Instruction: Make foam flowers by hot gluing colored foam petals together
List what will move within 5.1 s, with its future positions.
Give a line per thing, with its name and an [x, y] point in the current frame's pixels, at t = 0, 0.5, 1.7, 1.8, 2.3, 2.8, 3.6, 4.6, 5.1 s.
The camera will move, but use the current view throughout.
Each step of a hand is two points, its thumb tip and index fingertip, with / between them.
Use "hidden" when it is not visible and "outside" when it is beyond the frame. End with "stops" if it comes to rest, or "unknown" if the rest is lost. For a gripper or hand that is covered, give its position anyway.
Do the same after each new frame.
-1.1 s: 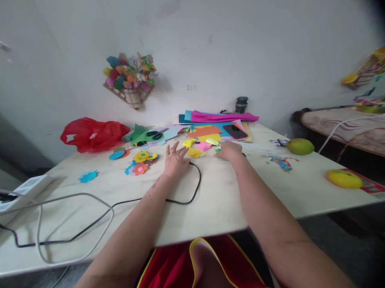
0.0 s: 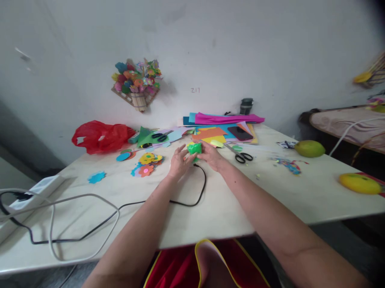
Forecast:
small clear container with green lid: [195, 151] [193, 153] [187, 154] stops
left hand: [195, 155]/[194, 153] [192, 151]/[190, 151] [184, 149]/[183, 146] [184, 149]/[183, 147] [185, 148]/[182, 148] [183, 148]/[181, 146] [182, 148]/[180, 147] [183, 147]/[180, 147] [186, 148]/[184, 146]
right hand: [197, 156]/[194, 142] [194, 156]/[191, 148] [194, 158]/[189, 147] [194, 158]/[189, 148] [195, 155]/[197, 146] [193, 152]/[195, 151] [190, 156]/[191, 154] [190, 156]/[191, 156] [192, 158]/[194, 156]

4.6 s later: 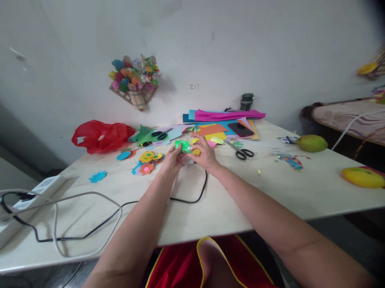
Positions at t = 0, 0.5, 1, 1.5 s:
right hand: [189, 154]/[191, 153] [192, 155]/[194, 153] [199, 141]/[201, 143] [198, 144]/[203, 146]

